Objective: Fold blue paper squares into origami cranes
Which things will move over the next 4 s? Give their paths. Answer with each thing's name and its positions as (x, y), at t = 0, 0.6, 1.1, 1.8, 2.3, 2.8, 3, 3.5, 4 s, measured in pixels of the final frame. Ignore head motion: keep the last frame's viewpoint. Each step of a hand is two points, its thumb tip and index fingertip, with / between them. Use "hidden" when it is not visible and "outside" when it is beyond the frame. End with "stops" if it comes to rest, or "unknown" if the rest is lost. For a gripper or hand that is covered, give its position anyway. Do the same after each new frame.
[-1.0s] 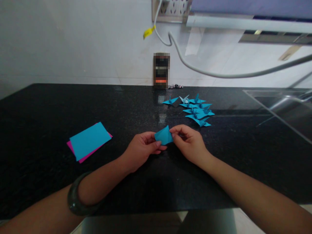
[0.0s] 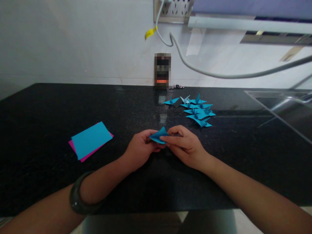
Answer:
partly folded blue origami paper: (160, 136) (165, 137) (164, 138) (166, 142) (166, 144) (165, 147) (164, 144) (163, 142) (161, 138)
left hand: (165, 144)/(163, 138) (162, 136)/(165, 136) (159, 132)/(166, 137) (165, 136)/(168, 139) (165, 142)/(167, 142) (167, 145)/(167, 147) (165, 141)/(165, 144) (165, 142)/(164, 144) (160, 138)/(161, 140)
right hand: (170, 144)/(159, 140) (168, 143)/(162, 136) (168, 144)/(160, 140) (168, 143)/(165, 140) (171, 136)/(175, 126) (169, 137)/(171, 128) (167, 138)/(169, 130) (165, 139)/(166, 134) (163, 146)/(164, 132)

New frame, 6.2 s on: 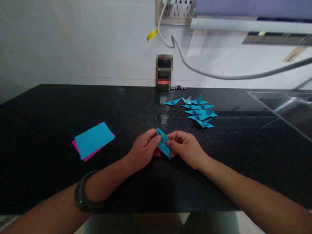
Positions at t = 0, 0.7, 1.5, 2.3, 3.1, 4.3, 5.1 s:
partly folded blue origami paper: (163, 143) (164, 147) (162, 140) (171, 137) (171, 139) (168, 138) (164, 139)
left hand: (162, 137)/(163, 143) (164, 136)/(162, 142) (159, 132)/(158, 136) (171, 146)/(168, 146) (172, 149)/(168, 148) (168, 140)/(163, 138) (168, 140)/(167, 141)
right hand: (163, 143)/(165, 142) (166, 146)/(166, 145) (164, 145)/(172, 151) (169, 136)/(171, 138) (176, 127)/(170, 129) (174, 140)/(168, 138) (168, 138)/(171, 141)

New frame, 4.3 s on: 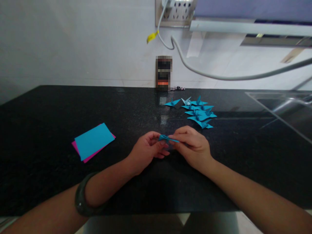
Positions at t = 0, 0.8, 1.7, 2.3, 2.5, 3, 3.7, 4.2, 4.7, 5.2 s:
partly folded blue origami paper: (168, 139) (164, 140) (166, 147) (166, 145) (166, 144) (167, 144) (167, 142) stops
left hand: (168, 141)/(163, 139) (167, 141)/(167, 142) (168, 152)/(170, 150) (168, 149)/(170, 147) (168, 149)/(169, 147) (168, 149)/(169, 146) (168, 144)/(168, 143) (166, 137)/(169, 144) (170, 147)/(170, 141) (169, 147)/(169, 143)
right hand: (174, 141)/(168, 140) (168, 139)/(170, 142) (170, 142)/(168, 136) (169, 140)/(169, 133) (170, 139)/(168, 136) (174, 139)/(168, 135) (170, 141)/(170, 140) (172, 139)/(172, 139) (171, 145)/(166, 144) (170, 148)/(162, 143)

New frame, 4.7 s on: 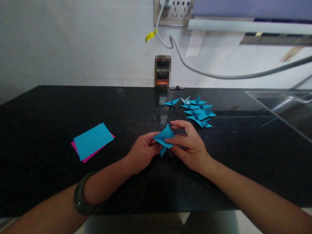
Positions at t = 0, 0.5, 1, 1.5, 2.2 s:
left hand: (169, 146)/(169, 140) (168, 147)/(169, 143) (169, 147)/(170, 140) (158, 131)/(165, 136) (166, 139)/(170, 139)
right hand: (170, 144)/(165, 144) (169, 147)/(162, 142) (167, 150)/(159, 144) (168, 147)/(160, 139) (172, 139)/(172, 136)

